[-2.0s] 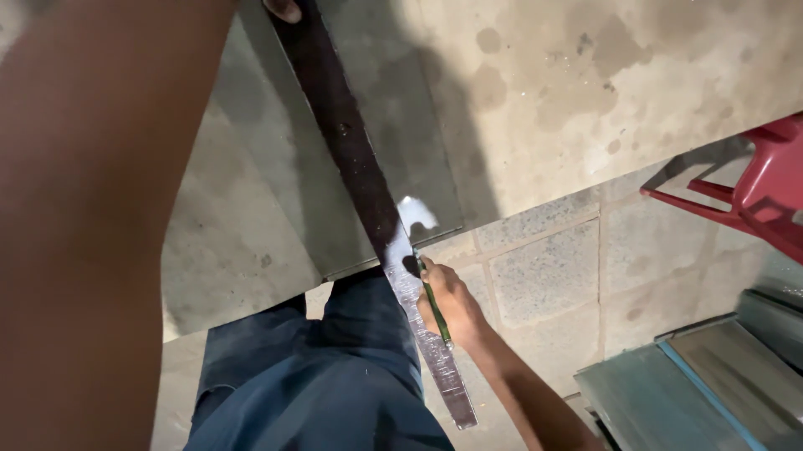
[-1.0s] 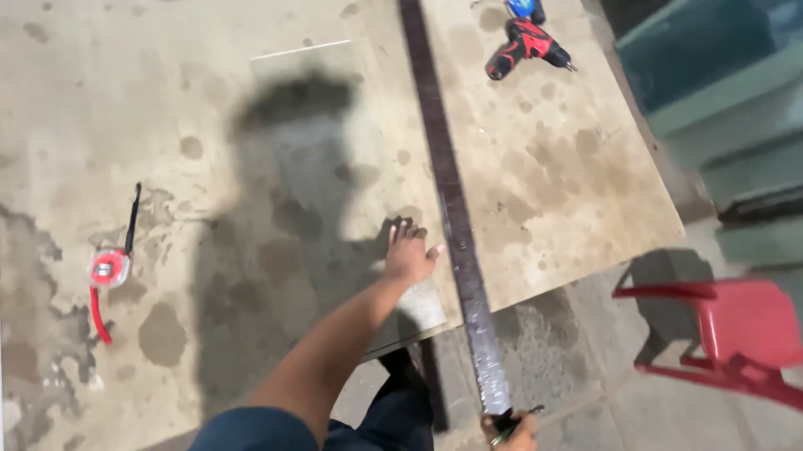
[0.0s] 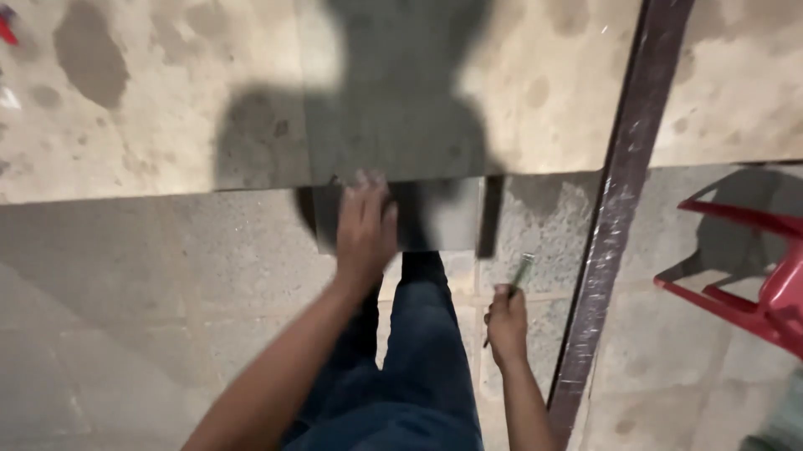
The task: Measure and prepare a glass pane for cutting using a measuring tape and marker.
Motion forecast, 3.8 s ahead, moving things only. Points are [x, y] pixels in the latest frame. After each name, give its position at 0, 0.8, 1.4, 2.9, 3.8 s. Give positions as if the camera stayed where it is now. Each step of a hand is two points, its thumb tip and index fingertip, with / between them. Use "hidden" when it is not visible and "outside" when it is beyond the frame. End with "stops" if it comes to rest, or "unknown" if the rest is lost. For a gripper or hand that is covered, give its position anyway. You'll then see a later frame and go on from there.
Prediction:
green pen-style glass cutter: [509, 294] [431, 267] [432, 252] [640, 39] [640, 39]
wide textured glass pane: [391, 88] [404, 145] [404, 143] [396, 35] [368, 72]
left hand: [391, 213]/[378, 190] [393, 253]/[396, 257] [396, 251]/[398, 256] [382, 247]/[394, 257] [375, 240]/[390, 251]
right hand: [505, 288]/[496, 291] [430, 282]/[427, 269] [431, 270]/[426, 260] [510, 198]/[543, 202] [484, 251]/[472, 264]

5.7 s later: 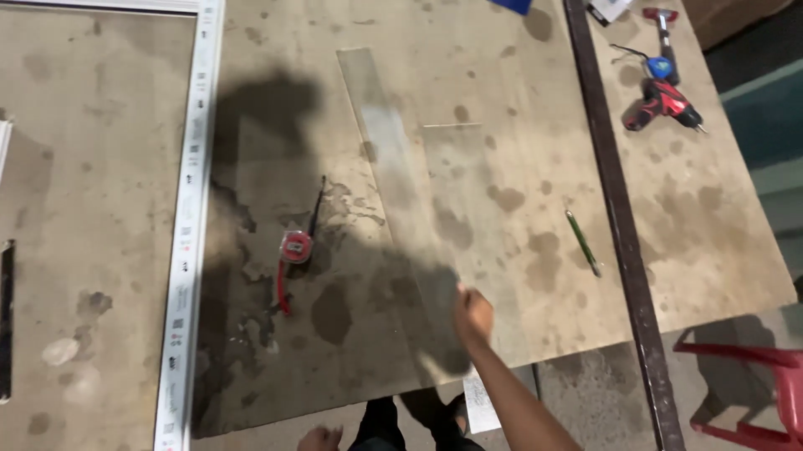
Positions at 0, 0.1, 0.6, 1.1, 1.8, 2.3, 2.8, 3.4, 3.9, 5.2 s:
narrow textured glass strip: [401, 194] [441, 223] [520, 267] [520, 255] [544, 293] [545, 295] [546, 295] [532, 281] [552, 340] [338, 140]
left hand: [340, 426]/[330, 437] [361, 395]/[349, 411] [483, 290]/[474, 292] [484, 284]/[472, 280] [484, 287]/[465, 276] [483, 284]/[466, 279] [483, 286]/[466, 281] [460, 315]/[446, 320] [421, 448]/[407, 442] [311, 379]/[253, 361]
right hand: [461, 287]/[463, 302] [493, 330]/[495, 346] [547, 383]/[547, 391] [509, 373]/[542, 360] [519, 406]/[544, 372] [515, 405]/[541, 374] [514, 404]/[540, 376] [519, 394]/[535, 371] [545, 386]/[543, 403] [411, 241]/[419, 255]

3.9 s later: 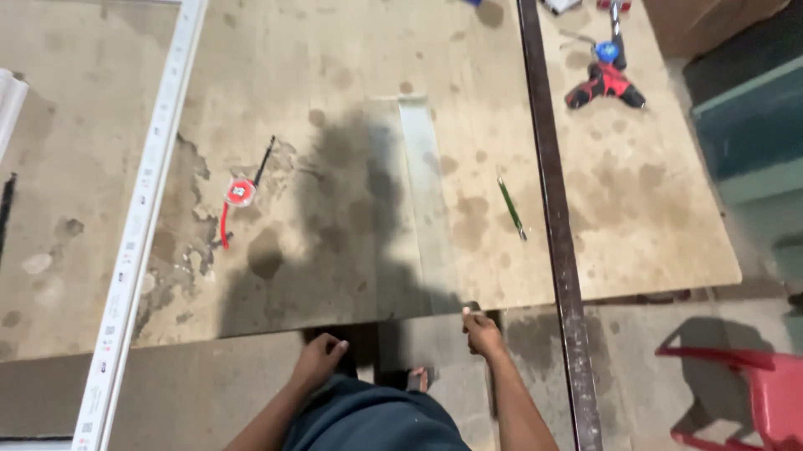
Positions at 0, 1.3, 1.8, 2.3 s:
wide textured glass pane: [401, 232] [401, 232] [401, 232] [440, 234]
narrow textured glass strip: [430, 225] [299, 90] stops
left hand: [345, 341]/[337, 341] [268, 290]/[223, 270] [272, 274]/[232, 258] [404, 249]/[394, 255]
right hand: [464, 310]/[465, 329] [363, 186]/[374, 203] [447, 336]/[438, 342] [498, 365]/[494, 363]

